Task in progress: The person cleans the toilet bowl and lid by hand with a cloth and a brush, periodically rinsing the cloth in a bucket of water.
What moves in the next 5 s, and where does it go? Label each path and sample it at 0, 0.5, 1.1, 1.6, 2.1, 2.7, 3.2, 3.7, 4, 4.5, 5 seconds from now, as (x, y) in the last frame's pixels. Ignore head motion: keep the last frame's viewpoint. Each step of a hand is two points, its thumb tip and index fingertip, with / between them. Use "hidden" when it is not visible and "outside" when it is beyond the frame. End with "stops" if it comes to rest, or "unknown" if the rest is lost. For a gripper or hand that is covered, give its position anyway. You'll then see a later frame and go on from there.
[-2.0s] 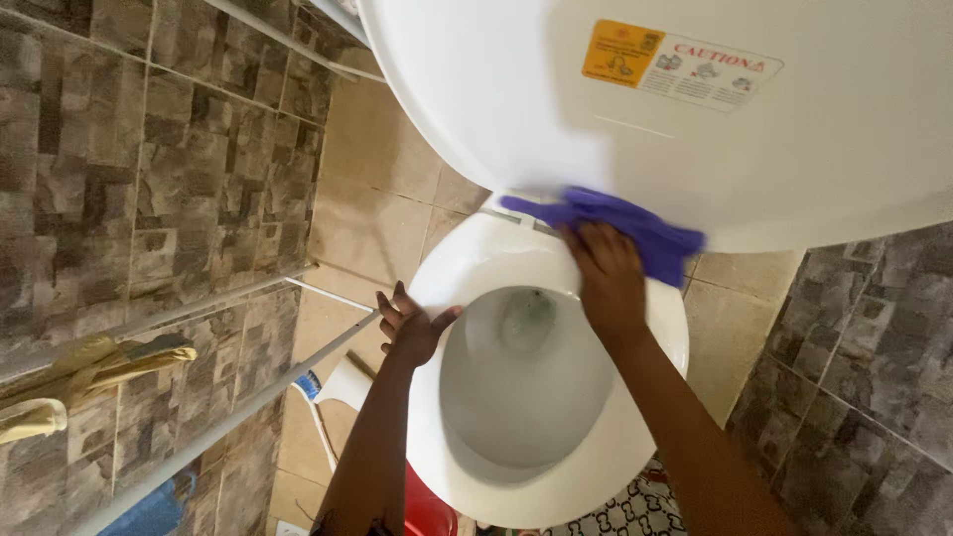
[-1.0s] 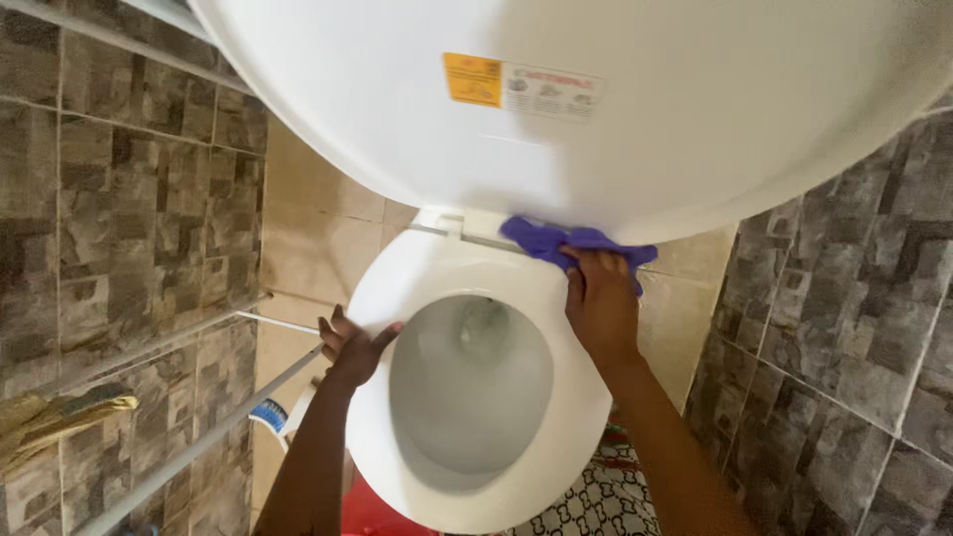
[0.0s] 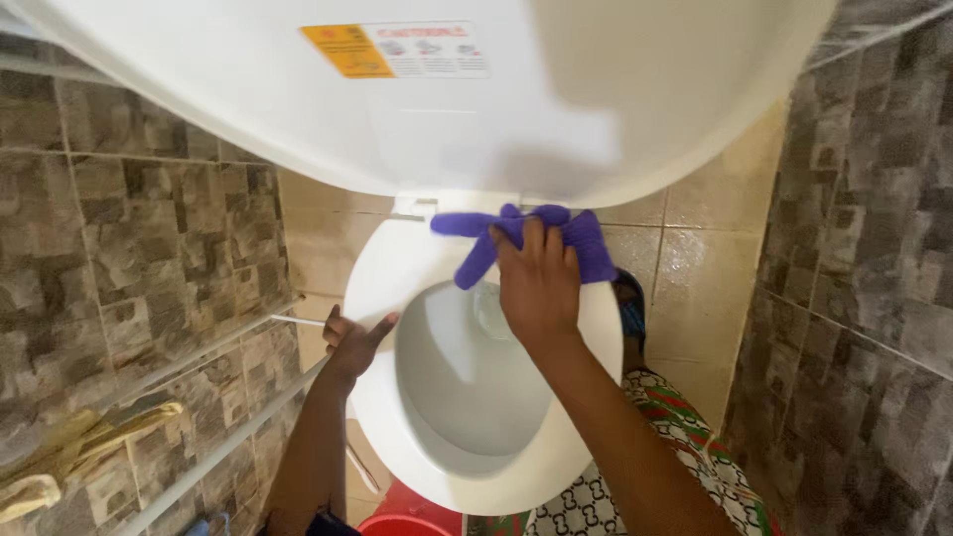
purple glove-shaped cleaning cloth: (529, 238) (508, 264) (441, 216) (373, 207) (519, 246) (570, 268) (528, 238) (556, 218) (529, 206) (435, 195) (466, 223)
left hand: (398, 317)/(331, 309) (407, 298)/(343, 274) (402, 304)/(340, 279) (394, 306)/(333, 279) (395, 309)/(333, 282) (397, 307)/(336, 281) (387, 312)/(319, 295) (383, 313)/(316, 303) (384, 315)/(317, 302) (387, 317)/(326, 305) (398, 317)/(336, 299)
right hand: (509, 255)/(498, 224) (520, 282)/(516, 242) (451, 246)/(432, 228) (355, 222)/(339, 205) (523, 278)/(511, 251) (554, 281)/(553, 260) (482, 238)/(504, 237) (534, 241)/(526, 219) (522, 225)/(501, 211) (421, 221)/(413, 207) (454, 237)/(434, 209)

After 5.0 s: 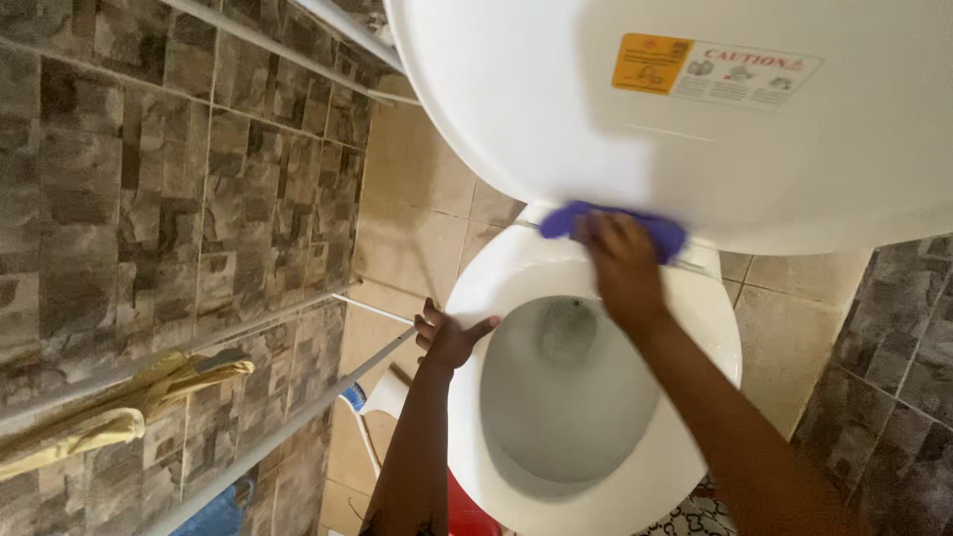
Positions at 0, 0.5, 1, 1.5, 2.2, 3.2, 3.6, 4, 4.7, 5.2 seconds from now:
purple glove-shaped cleaning cloth: (614, 226) (640, 245) (665, 289) (637, 291) (557, 219) (557, 227) (559, 223) (682, 285) (683, 267) (694, 263)
right hand: (597, 240)/(580, 212) (617, 261)/(601, 243) (638, 306)/(660, 288) (616, 333)/(592, 315) (566, 237)/(567, 206) (542, 235)/(545, 217) (555, 238)/(543, 218) (685, 290)/(684, 268) (698, 269)/(716, 262) (702, 266)/(710, 249)

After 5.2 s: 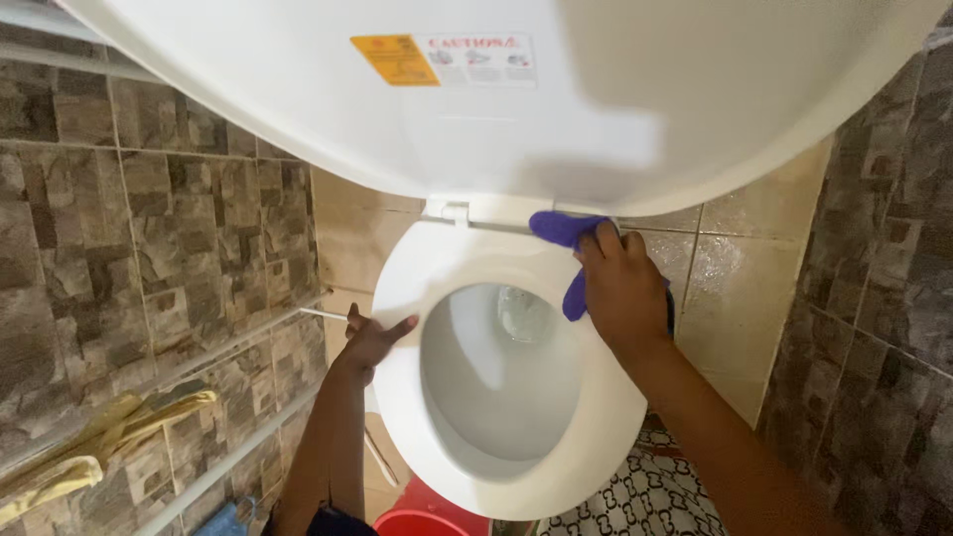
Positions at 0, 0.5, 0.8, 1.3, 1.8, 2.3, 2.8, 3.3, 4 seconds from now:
purple glove-shaped cleaning cloth: (573, 250) (514, 228) (456, 222) (593, 255) (421, 200) (555, 242) (571, 263) (423, 195) (465, 228)
left hand: (416, 317)/(346, 310) (400, 319)/(331, 333) (408, 310)/(347, 320) (421, 307)/(357, 315) (415, 311)/(350, 321) (419, 314)/(358, 322) (417, 312)/(353, 319) (424, 317)/(361, 323) (415, 320)/(350, 325)
right hand: (579, 253)/(590, 237) (496, 254)/(488, 214) (444, 239)/(433, 210) (580, 279)/(562, 258) (386, 216)/(385, 200) (533, 285)/(545, 255) (583, 294)/(556, 267) (386, 209)/(394, 193) (459, 246)/(452, 239)

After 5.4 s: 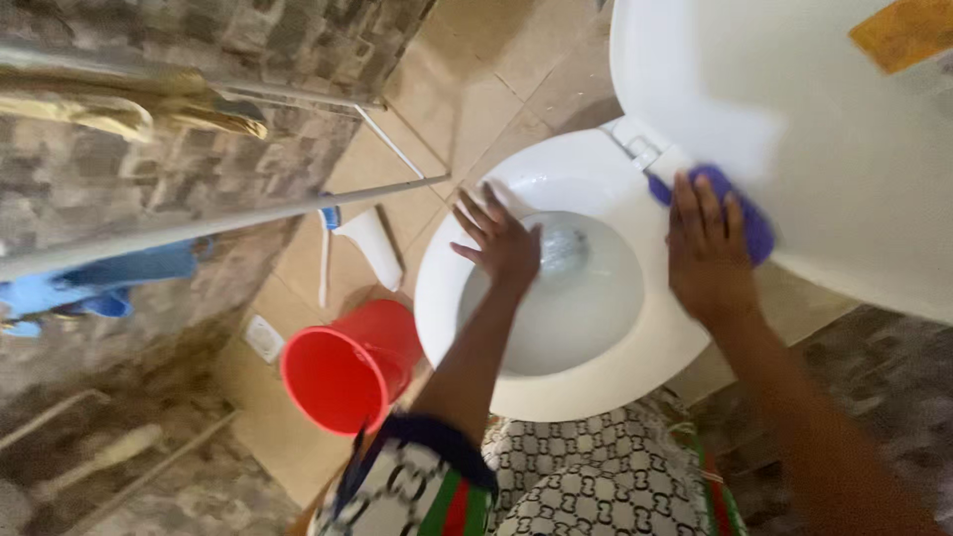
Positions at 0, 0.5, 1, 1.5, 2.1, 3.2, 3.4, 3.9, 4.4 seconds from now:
purple glove-shaped cleaning cloth: (721, 208) (630, 176) (624, 177) (635, 178) (639, 193) (759, 356) (701, 388) (341, 499) (427, 343)
left hand: (543, 225)/(479, 183) (682, 337)/(667, 285) (663, 322)/(659, 280) (666, 327)/(658, 304) (666, 327)/(664, 293) (679, 341)/(697, 289) (613, 373)/(608, 325) (383, 497)/(374, 484) (347, 504)/(342, 489)
right hand: (669, 235)/(678, 190) (649, 203)/(617, 162) (646, 186)/(623, 172) (664, 192)/(634, 169) (654, 221)/(620, 203) (760, 362)/(760, 335) (690, 384)/(705, 365) (350, 504)/(347, 481) (331, 495)/(339, 489)

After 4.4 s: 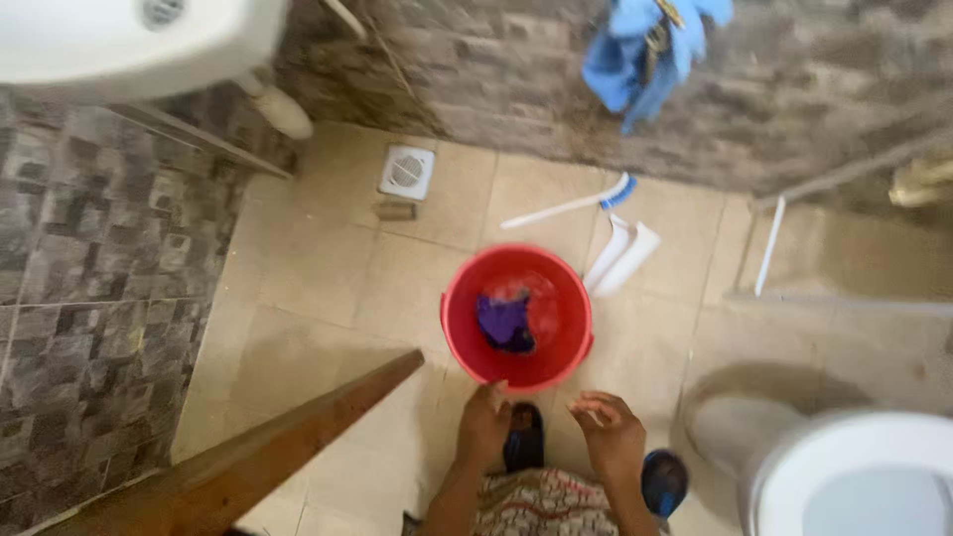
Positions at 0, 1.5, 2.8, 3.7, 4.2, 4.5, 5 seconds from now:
dark navy cloth: (517, 341) (517, 341) (565, 346) outside outside outside outside
left hand: (506, 405)/(503, 383) (468, 306)/(461, 313) (571, 305)/(546, 298) outside outside outside outside
right hand: (573, 406)/(578, 407) (512, 272)/(509, 278) (615, 381)/(602, 377) outside outside outside outside

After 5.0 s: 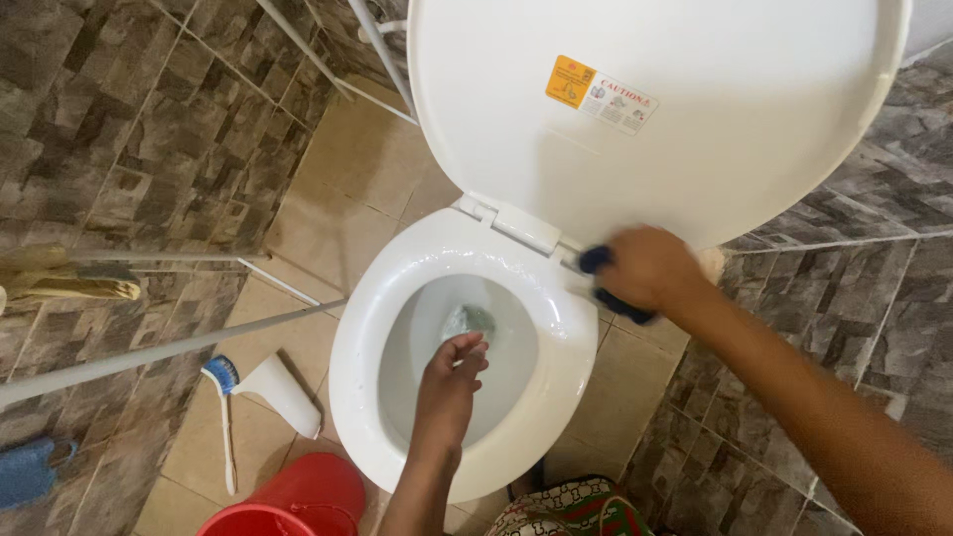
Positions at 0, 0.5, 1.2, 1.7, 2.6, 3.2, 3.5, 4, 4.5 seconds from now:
dark navy cloth: (616, 286) (589, 405) outside outside outside outside outside outside (320, 511)
left hand: (476, 347)/(480, 336) (471, 414)/(476, 399) outside outside outside outside outside outside outside
right hand: (600, 279)/(617, 267) (580, 420)/(592, 381) outside outside outside outside outside outside (321, 482)/(317, 483)

